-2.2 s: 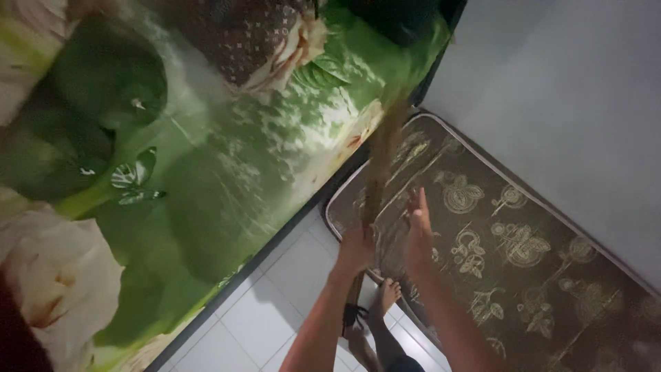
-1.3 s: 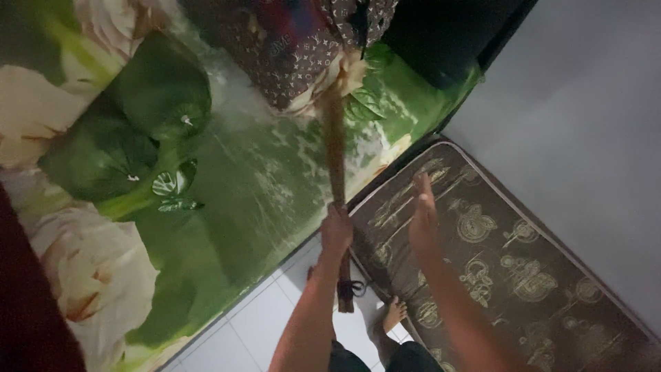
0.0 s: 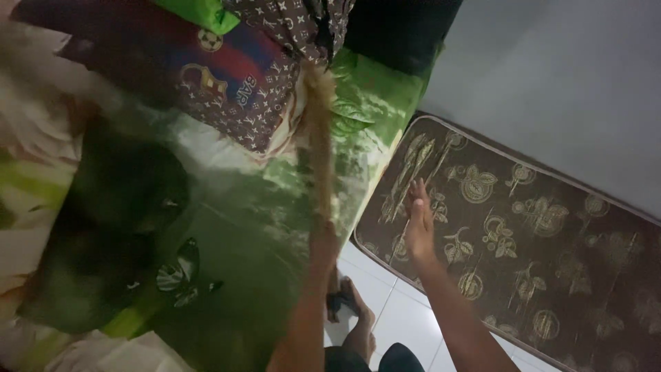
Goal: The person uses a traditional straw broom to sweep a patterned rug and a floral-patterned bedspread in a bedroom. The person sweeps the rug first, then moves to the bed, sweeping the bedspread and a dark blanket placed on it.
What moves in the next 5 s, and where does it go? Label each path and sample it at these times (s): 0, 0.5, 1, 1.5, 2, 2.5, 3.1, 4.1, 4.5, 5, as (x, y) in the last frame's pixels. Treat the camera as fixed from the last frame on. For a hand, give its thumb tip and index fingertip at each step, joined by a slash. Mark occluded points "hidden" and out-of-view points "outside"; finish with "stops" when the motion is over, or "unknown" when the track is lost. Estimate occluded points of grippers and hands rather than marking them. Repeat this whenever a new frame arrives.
straw hand broom: (324, 202) (347, 232) (350, 255) (305, 280) (260, 294) (300, 312) (298, 345) (225, 346) (244, 361) (288, 367)
left hand: (332, 229)/(328, 227) (344, 251)/(338, 244) (345, 280)/(344, 274) (313, 294)/(312, 301) (272, 315)/(277, 315) (296, 346)/(292, 334) (293, 366)/(293, 357) (237, 371)/(242, 370) outside outside
right hand: (421, 196)/(421, 181) (411, 238)/(413, 214) (393, 272)/(394, 243) (384, 306)/(384, 270) (358, 315)/(359, 281) (337, 348)/(342, 310) outside/(326, 343) outside/(325, 366) outside outside

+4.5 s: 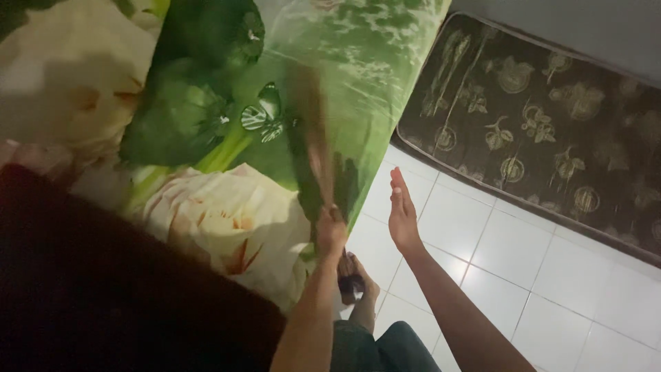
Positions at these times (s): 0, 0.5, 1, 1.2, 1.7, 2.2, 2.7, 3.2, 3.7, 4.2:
straw hand broom: (327, 191) (361, 212) (333, 237) (335, 243) (350, 251) (303, 277) (292, 282) (321, 297) (340, 348) (329, 355)
left hand: (335, 210)/(338, 215) (357, 232)/(353, 231) (337, 254)/(334, 255) (337, 262)/(335, 258) (348, 278)/(342, 272) (316, 286)/(316, 285) (305, 295)/(307, 294) (325, 322)/(322, 316) outside/(331, 357) outside/(320, 366)
right hand: (399, 188)/(398, 169) (386, 211)/(385, 190) (384, 239)/(383, 215) (385, 246)/(384, 222) (389, 259)/(389, 234) (379, 277)/(378, 250) (368, 291)/(367, 262) (361, 321)/(362, 291) outside/(357, 340) outside

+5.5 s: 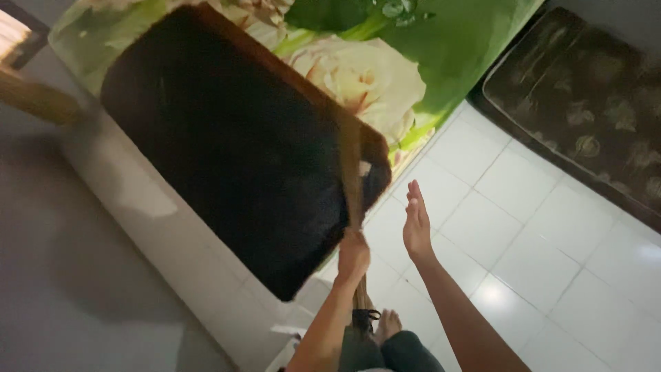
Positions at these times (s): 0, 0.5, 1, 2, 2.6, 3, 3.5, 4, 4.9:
straw hand broom: (354, 215) (323, 239) (328, 254) (364, 268) (348, 274) (295, 269) (329, 236) (367, 252) (293, 199)
left hand: (360, 236)/(357, 235) (335, 258)/(329, 254) (342, 277)/(336, 275) (363, 301)/(358, 295) (351, 302)/(350, 298) (310, 286)/(309, 283) (334, 262)/(335, 263) (358, 265)/(356, 262) (298, 220)/(295, 215)
right hand: (416, 200)/(416, 182) (416, 224)/(413, 203) (402, 243)/(397, 220) (389, 255)/(384, 230) (376, 254)/(371, 230) (375, 252)/(370, 227) (368, 225)/(365, 201) (369, 200)/(373, 177) (362, 200)/(373, 181)

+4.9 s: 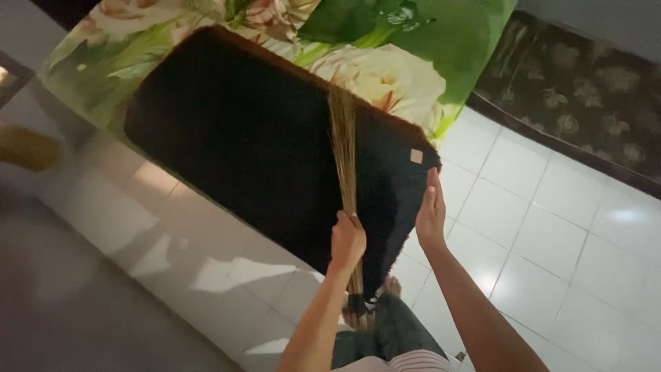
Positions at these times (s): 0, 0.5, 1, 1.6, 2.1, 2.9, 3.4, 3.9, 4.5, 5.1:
straw hand broom: (348, 202) (383, 199) (385, 148) (392, 156) (390, 163) (390, 155) (381, 201) (314, 173) (306, 181) (293, 186)
left hand: (358, 221)/(351, 218) (384, 216)/(381, 223) (387, 165)/(383, 163) (392, 167)/(391, 177) (389, 188)/(390, 175) (386, 166)/(389, 175) (379, 214)/(372, 221) (325, 199)/(322, 200) (309, 196)/(306, 200) (295, 201)/(295, 205)
right hand: (430, 189)/(434, 170) (420, 182)/(424, 167) (415, 167)/(420, 158) (406, 174)/(411, 174) (401, 175)/(410, 173) (407, 183)/(413, 177) (423, 185)/(426, 177) (395, 200)/(404, 187) (358, 203)/(367, 190) (353, 215)/(362, 200)

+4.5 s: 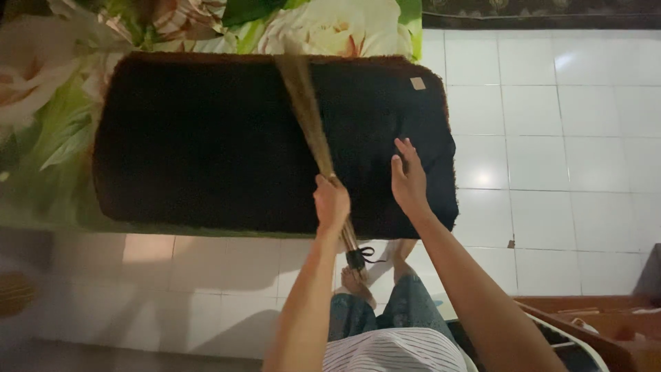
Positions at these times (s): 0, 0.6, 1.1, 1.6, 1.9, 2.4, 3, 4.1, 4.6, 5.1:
straw hand broom: (324, 165) (316, 175) (356, 185) (368, 203) (299, 213) (362, 214) (405, 202) (283, 189) (217, 201) (263, 190)
left hand: (336, 177)/(333, 183) (328, 189)/(326, 194) (357, 206)/(354, 207) (374, 238)/(368, 237) (319, 232)/(314, 234) (367, 248)/(358, 240) (390, 251)/(381, 242) (291, 215)/(287, 210) (228, 215)/(232, 218) (258, 218)/(269, 217)
right hand: (396, 155)/(396, 139) (399, 169)/(399, 150) (398, 168)/(397, 150) (383, 183)/(380, 165) (386, 187)/(383, 167) (370, 191)/(365, 171) (366, 185)/(363, 162) (317, 196)/(318, 173) (286, 200)/(286, 177) (279, 193)/(280, 168)

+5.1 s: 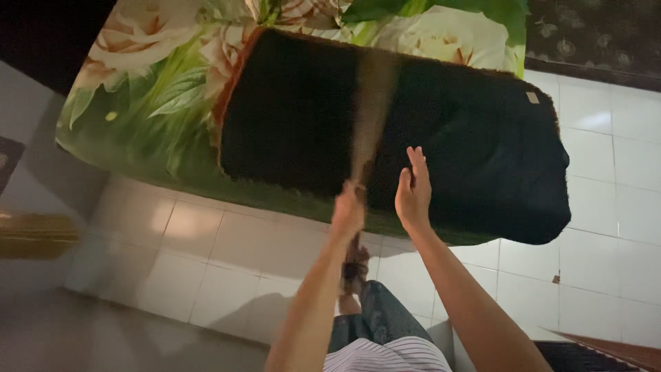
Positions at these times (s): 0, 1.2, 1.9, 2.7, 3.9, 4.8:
straw hand broom: (362, 170) (297, 152) (300, 197) (363, 206) (399, 172) (316, 240)
left hand: (355, 195)/(359, 199) (298, 172)/(302, 171) (315, 217)/(318, 218) (380, 234)/(374, 233) (416, 192)/(404, 196) (344, 243)/(339, 248)
right hand: (404, 169)/(411, 146) (352, 130)/(351, 110) (340, 163)/(334, 143) (381, 172)/(369, 155) (418, 138)/(407, 121) (395, 138)/(384, 122)

